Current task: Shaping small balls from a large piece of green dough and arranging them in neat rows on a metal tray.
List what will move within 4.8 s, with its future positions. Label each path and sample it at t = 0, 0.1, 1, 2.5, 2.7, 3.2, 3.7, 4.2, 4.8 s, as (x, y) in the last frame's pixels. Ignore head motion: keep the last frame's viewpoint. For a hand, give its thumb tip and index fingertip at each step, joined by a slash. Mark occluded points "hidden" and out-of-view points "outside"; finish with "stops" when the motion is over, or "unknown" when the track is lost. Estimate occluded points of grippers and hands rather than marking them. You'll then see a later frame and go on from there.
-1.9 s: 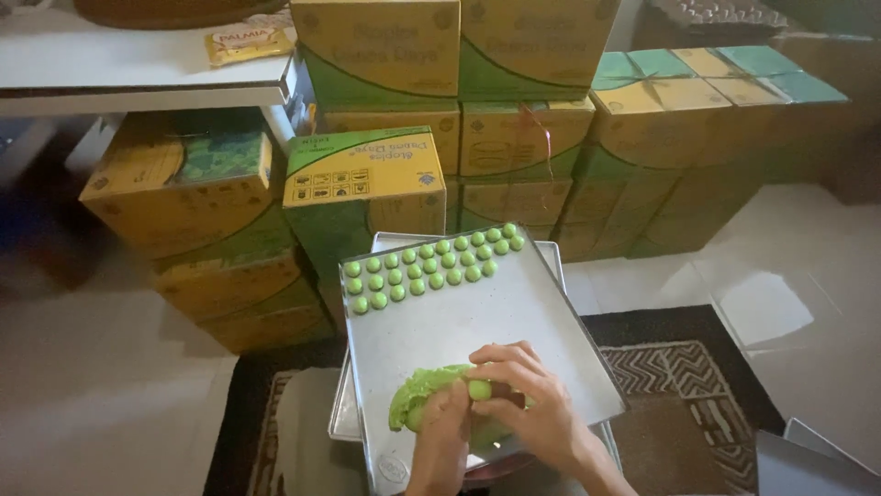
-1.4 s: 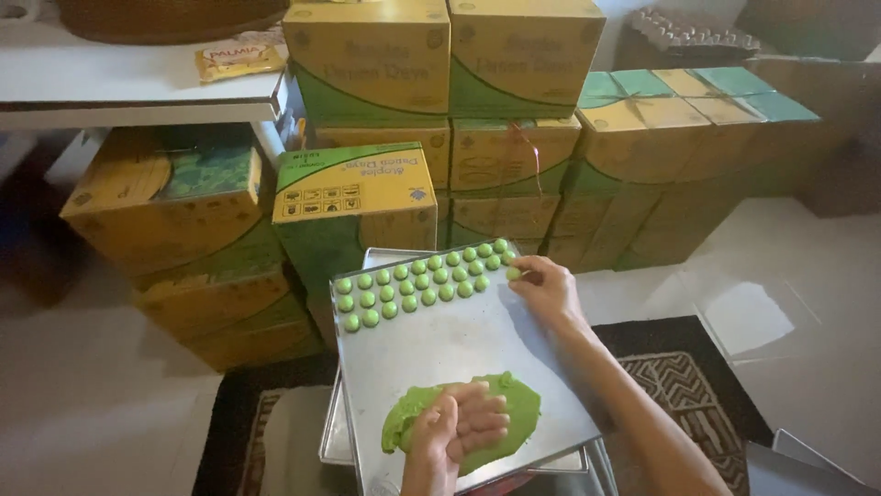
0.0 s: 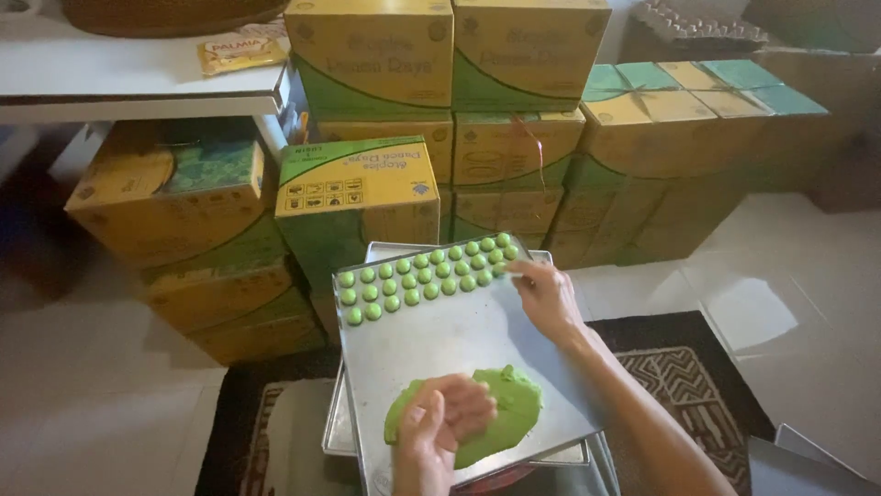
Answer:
left hand: (438, 396)/(466, 378) (421, 396)/(443, 372) (437, 397)/(434, 357) (462, 400)/(475, 406) (475, 413)/(487, 386) (480, 416)/(491, 405) (462, 402)/(475, 387) (449, 391)/(464, 371) (394, 378)/(456, 340)
right hand: (520, 283)/(507, 266) (507, 310)/(495, 295) (478, 393)/(470, 387) (485, 428)/(466, 392) (485, 413)/(484, 403) (488, 418)/(477, 404) (514, 386)/(502, 378) (506, 403)/(504, 364) outside/(430, 448)

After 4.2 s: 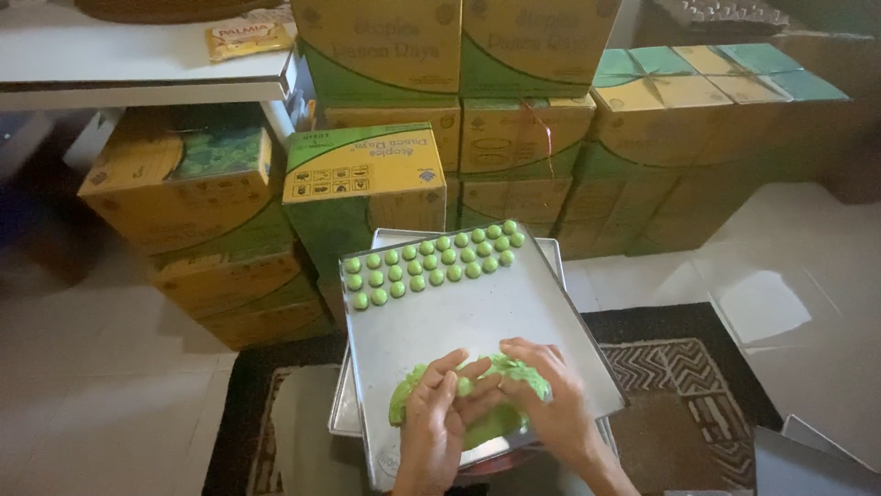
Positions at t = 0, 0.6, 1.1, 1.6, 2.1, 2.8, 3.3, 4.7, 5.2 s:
small green dough ball: (463, 386) hidden hidden hidden (448, 400) (447, 409) hidden (477, 384) (476, 387)
left hand: (450, 375)/(465, 356) (396, 361)/(457, 324) (414, 347)/(473, 312) (421, 358)/(483, 317) (385, 356)/(452, 313) (386, 358)/(442, 311) (402, 359)/(448, 314) (457, 380)/(488, 373) (452, 379)/(489, 375)
right hand: (507, 387)/(504, 349) (468, 478)/(431, 429) (472, 470)/(429, 402) (437, 425)/(426, 379) (478, 436)/(446, 389) (479, 452)/(451, 409) (490, 457)/(434, 422) (469, 401)/(468, 373) (469, 408)/(469, 378)

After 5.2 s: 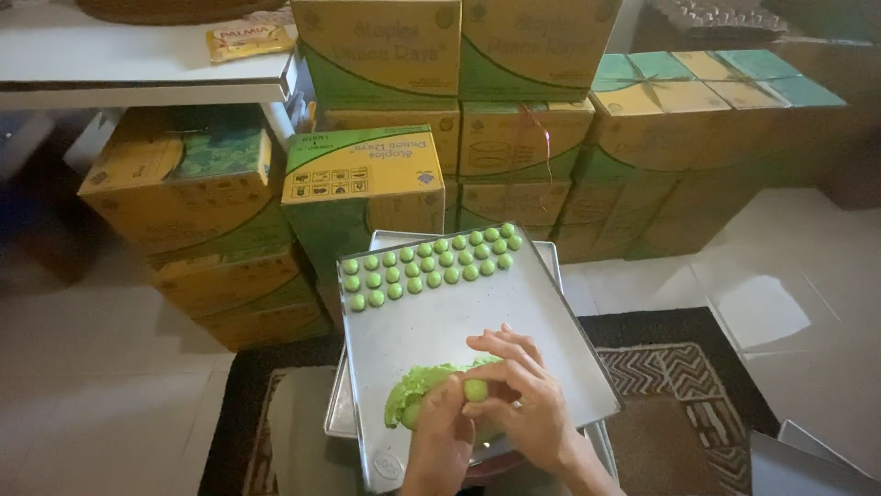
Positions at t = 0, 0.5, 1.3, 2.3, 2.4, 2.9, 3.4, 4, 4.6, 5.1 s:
small green dough ball: (475, 390) (473, 394) (474, 386) (526, 255) stops
left hand: (451, 381)/(488, 378) (458, 382)/(486, 381) (446, 378)/(484, 386) (463, 383)/(482, 376) (464, 384)/(483, 377) (463, 383)/(482, 377) (464, 383)/(481, 378) (464, 385)/(480, 378) (442, 380)/(467, 367) (414, 375)/(418, 344)
right hand: (468, 411)/(468, 381) (463, 416)/(461, 382) (473, 407)/(472, 377) (526, 263)/(525, 240) (525, 265)/(526, 243) (527, 271)/(528, 248) (534, 260)/(533, 251) (550, 264)/(535, 246) (539, 274)/(524, 256) (451, 395)/(444, 353)

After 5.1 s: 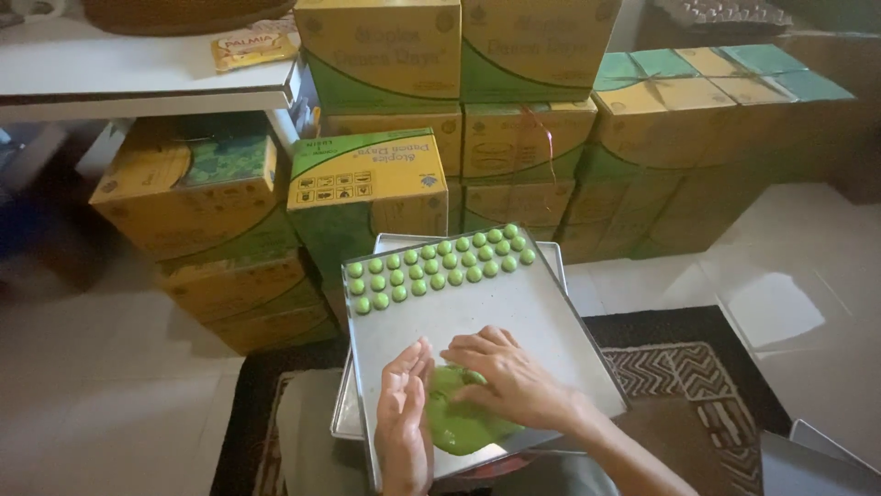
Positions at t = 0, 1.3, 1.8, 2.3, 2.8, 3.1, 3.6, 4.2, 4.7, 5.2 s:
small green dough ball: hidden hidden (484, 391) (473, 387) (470, 393) (474, 391) (465, 390) (488, 401) (469, 387) (478, 394)
left hand: (417, 379)/(421, 347) (421, 379)/(436, 353) (470, 393)/(467, 383) (463, 398)/(478, 370) (465, 393)/(474, 385) (465, 394)/(474, 372) (454, 387)/(463, 371) (480, 405)/(484, 401) (464, 392)/(473, 368) (462, 391)/(486, 384)
right hand: (454, 398)/(447, 356) (477, 396)/(469, 381) (483, 404)/(469, 388) (479, 395)/(471, 380) (476, 398)/(464, 381) (495, 396)/(485, 382) (505, 402)/(497, 381) (481, 406)/(486, 410) (502, 399)/(496, 394) (494, 403)/(479, 372)

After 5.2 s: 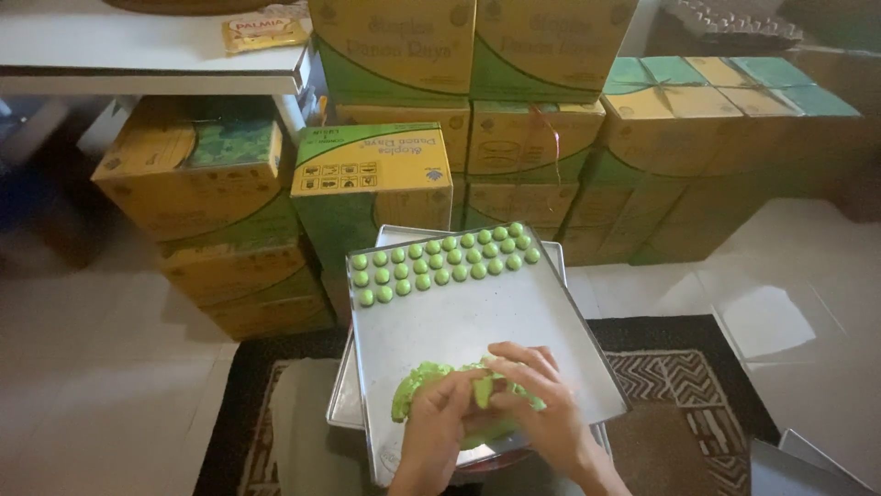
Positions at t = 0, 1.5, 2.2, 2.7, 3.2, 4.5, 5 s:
small green dough ball: (482, 390) (476, 397) hidden hidden hidden (440, 431) (441, 434)
left hand: (466, 386)/(489, 380) (467, 389)/(474, 389) (404, 369)/(454, 331) (393, 361)/(447, 319) (416, 368)/(471, 334) (382, 364)/(432, 320) (405, 370)/(458, 332)
right hand: (498, 399)/(485, 367) (507, 394)/(506, 394) (471, 458)/(452, 395) (469, 489)/(432, 434) (448, 472)/(422, 430) (485, 477)/(439, 436) (473, 468)/(441, 423)

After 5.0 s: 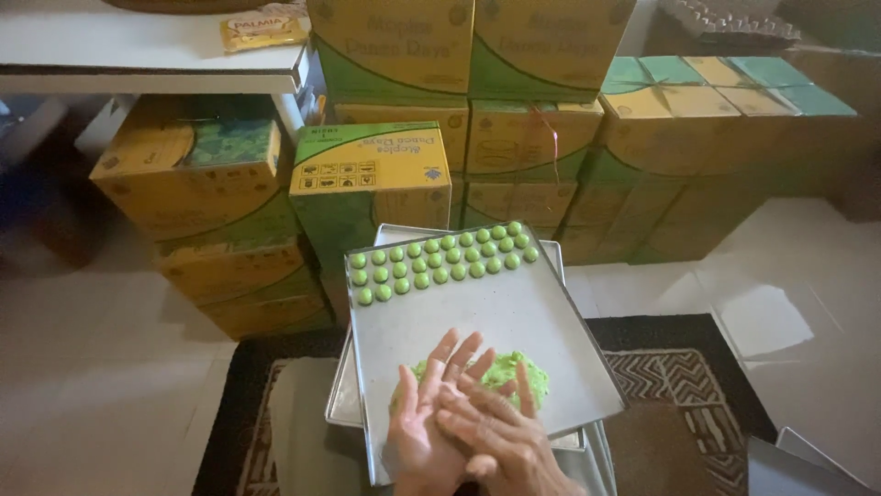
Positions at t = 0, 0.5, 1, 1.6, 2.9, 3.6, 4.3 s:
small green dough ball: (440, 432) (441, 435) (448, 426) (479, 395) (485, 396) (459, 418) hidden
left hand: (404, 369)/(457, 331) (403, 365)/(446, 328) (401, 364)/(448, 327) (457, 377)/(489, 356) (465, 392)/(495, 391) (420, 373)/(470, 340) (402, 368)/(451, 334)
right hand: (472, 467)/(440, 421) (494, 473)/(444, 450) (507, 460)/(452, 442) (470, 411)/(478, 388) (468, 414)/(476, 386) (457, 430)/(452, 403) (486, 468)/(451, 452)

